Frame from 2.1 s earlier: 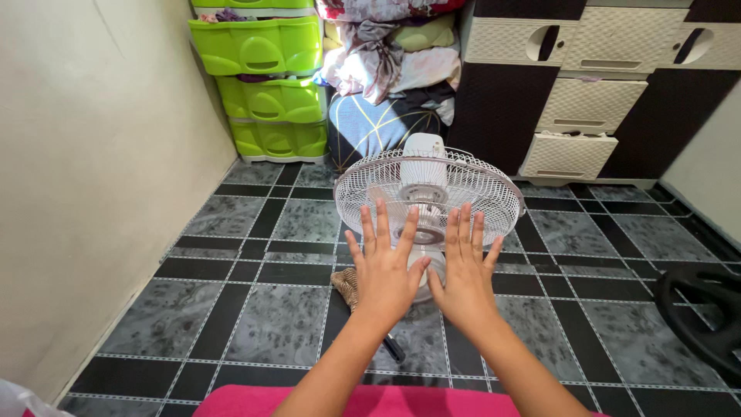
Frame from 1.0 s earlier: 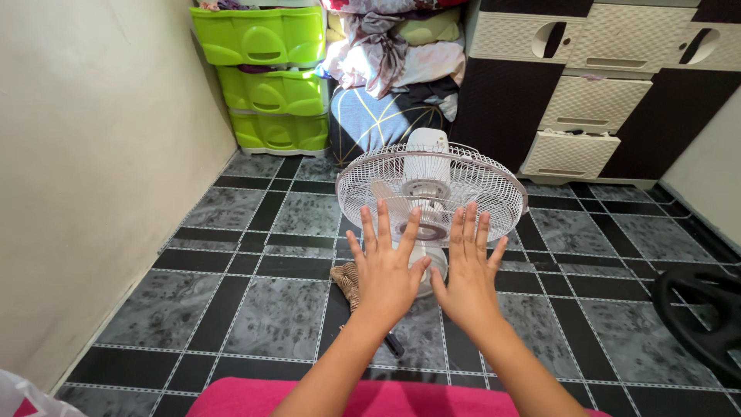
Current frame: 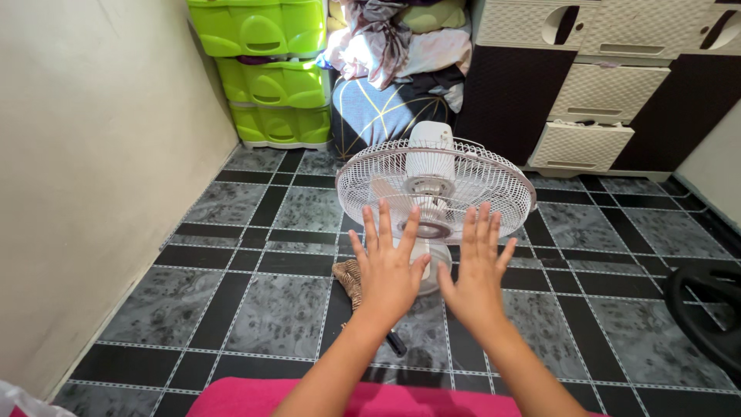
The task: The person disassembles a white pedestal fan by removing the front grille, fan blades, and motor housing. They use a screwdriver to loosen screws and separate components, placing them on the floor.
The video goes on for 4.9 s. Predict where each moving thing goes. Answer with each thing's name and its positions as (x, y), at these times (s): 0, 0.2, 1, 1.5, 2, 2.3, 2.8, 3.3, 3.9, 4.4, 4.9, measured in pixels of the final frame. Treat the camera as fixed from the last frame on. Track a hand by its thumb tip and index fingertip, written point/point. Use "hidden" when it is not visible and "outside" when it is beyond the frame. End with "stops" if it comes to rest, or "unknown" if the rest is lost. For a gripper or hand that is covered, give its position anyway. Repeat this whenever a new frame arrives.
white electric fan: (431, 197) (431, 197) (426, 190) (428, 176) (428, 169) (435, 167) (427, 176) (431, 175) stops
round white front fan grille: (433, 217) (433, 217) (426, 209) (430, 200) (432, 193) (439, 192) (431, 202) stops
left hand: (429, 258)/(415, 208) (430, 244)/(416, 194) (454, 182)/(448, 128) (463, 139)/(449, 99) (465, 108)/(448, 82) (480, 118)/(463, 72) (455, 129)/(438, 94) (470, 123)/(450, 93) stops
right hand: (438, 264)/(475, 210) (446, 245)/(484, 195) (510, 183)/(524, 165) (518, 135)/(521, 140) (517, 108)/(516, 129) (538, 121)/(521, 138) (538, 171)/(521, 177) (540, 176)/(528, 180) (537, 182)/(546, 175) (542, 176)/(519, 184) (543, 181)/(522, 190)

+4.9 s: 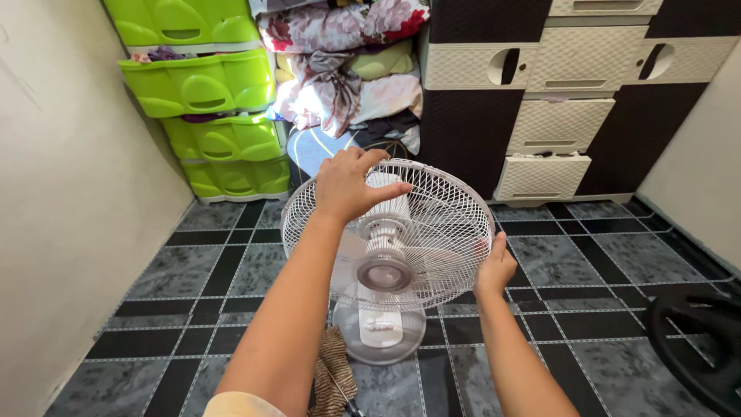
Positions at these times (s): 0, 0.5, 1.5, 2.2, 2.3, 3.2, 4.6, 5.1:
white electric fan: (386, 237) (380, 232) (379, 232) (376, 239) (372, 239) (369, 244) (379, 247) (379, 247)
round white front fan grille: (386, 265) (378, 259) (369, 264) (370, 262) (374, 267) (372, 270) (377, 275) (377, 275)
left hand: (409, 192)/(383, 160) (480, 221)/(477, 179) (495, 238)/(484, 226) (487, 194)/(499, 173) (462, 188)/(470, 166) (272, 229)/(273, 215) (310, 231)/(279, 205) (374, 300)/(358, 267)
right hand: (502, 235)/(483, 244) (499, 230)/(481, 239) (499, 241)/(482, 246) (439, 223)/(472, 191) (430, 215)/(458, 182) (286, 223)/(291, 188) (333, 247)/(325, 200) (376, 327)/(388, 288)

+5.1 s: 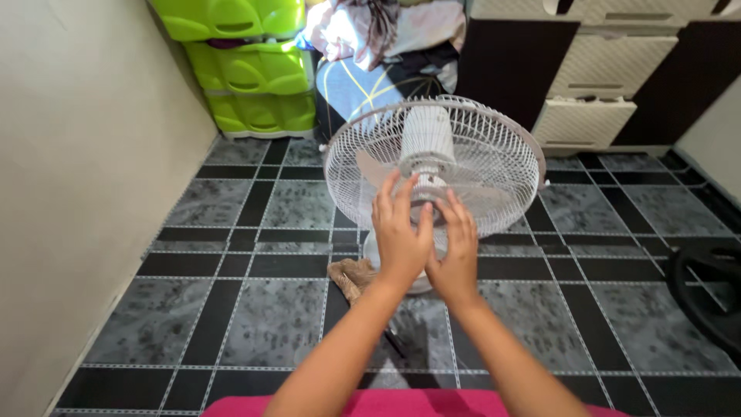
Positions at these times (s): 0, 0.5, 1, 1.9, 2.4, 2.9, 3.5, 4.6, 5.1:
white electric fan: (427, 174) (427, 174) (415, 169) (417, 171) (414, 171) (415, 168) (406, 167) stops
round white front fan grille: (430, 197) (430, 197) (414, 196) (418, 193) (414, 194) (414, 191) (433, 191) (401, 211) (397, 217)
left hand: (428, 209)/(414, 177) (430, 261)/(415, 250) (402, 227)/(423, 230) (401, 216)/(420, 225) (399, 216)/(416, 223) (396, 214)/(415, 227) (408, 208)/(421, 222) (339, 217)/(319, 226) (326, 206)/(311, 201)
right hand: (424, 237)/(439, 200) (452, 266)/(449, 260) (463, 230)/(453, 232) (472, 218)/(454, 208) (456, 232)/(447, 234) (462, 229)/(445, 229) (455, 239)/(446, 239) (460, 254)/(451, 251) (458, 267)/(448, 266)

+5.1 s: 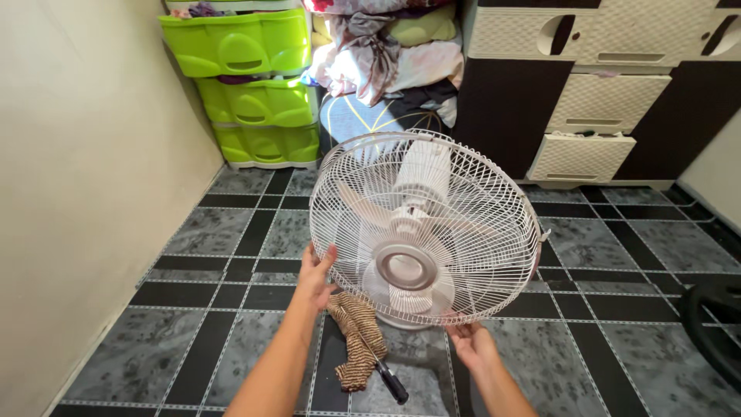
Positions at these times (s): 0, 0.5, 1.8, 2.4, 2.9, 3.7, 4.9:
round white front fan grille: (406, 262) (396, 252) (415, 250) (385, 252) (364, 320) (322, 361) (267, 330)
left hand: (333, 246)/(318, 239) (313, 231)/(299, 227) (329, 241)/(329, 244) (299, 241)/(303, 243) (234, 293)/(264, 277) (221, 358)/(220, 337) (195, 369)/(182, 354)
right hand: (469, 312)/(459, 310) (459, 319)/(446, 306) (565, 220)/(549, 230) (540, 217)/(525, 231) (526, 290)/(483, 284) (425, 352)/(412, 347) (332, 337)/(332, 331)

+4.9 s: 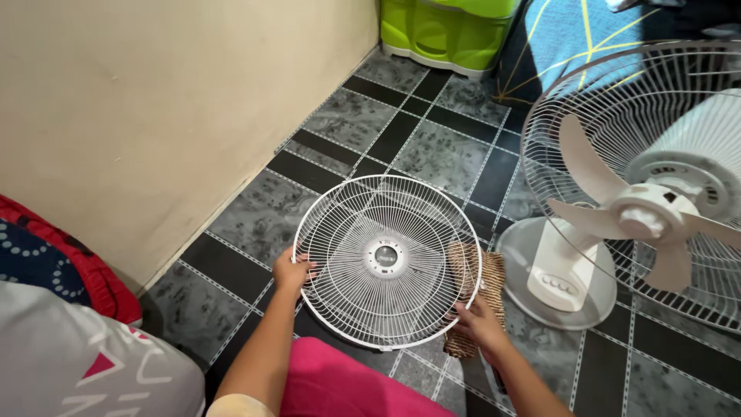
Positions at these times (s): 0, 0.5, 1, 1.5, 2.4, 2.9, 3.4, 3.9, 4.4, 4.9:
white electric fan: (658, 203) (658, 203) (658, 203) (656, 209) (647, 235) (636, 294) (663, 310) outside outside outside
left hand: (310, 264)/(301, 242) (367, 239)/(357, 220) (566, 287)/(563, 259) (585, 288)/(562, 244) (558, 251)/(576, 247) (559, 312)/(553, 312) (622, 411)/(606, 390) outside outside (691, 387)/outside
right hand: (458, 304)/(457, 295) (509, 318)/(507, 306) (641, 338)/(661, 342) outside/(736, 297) (729, 332)/(712, 324) (723, 397)/(704, 383) outside/(722, 412) outside outside outside

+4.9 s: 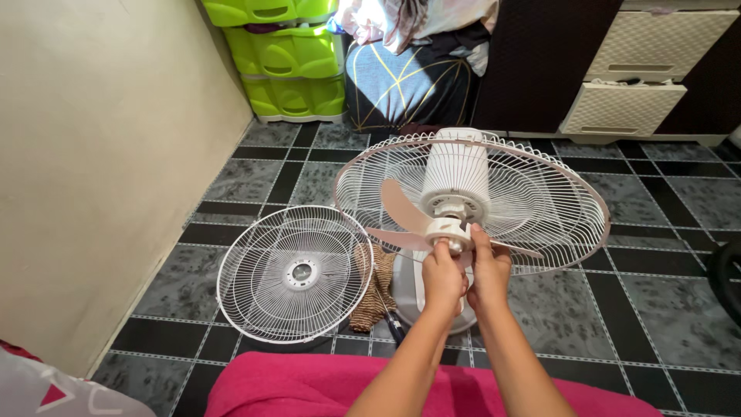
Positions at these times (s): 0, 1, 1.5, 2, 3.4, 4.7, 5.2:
left hand: (440, 239)/(461, 256) (456, 236)/(445, 253) (444, 238)/(430, 227) (442, 233)/(442, 212) (441, 235)/(437, 216) (440, 239)/(432, 224) (439, 239)/(432, 223)
right hand: (477, 230)/(476, 233) (460, 220)/(480, 219) (474, 222)/(483, 223) (458, 242)/(438, 251) (458, 248)/(467, 248) (437, 282)/(470, 251) (430, 290)/(471, 255)

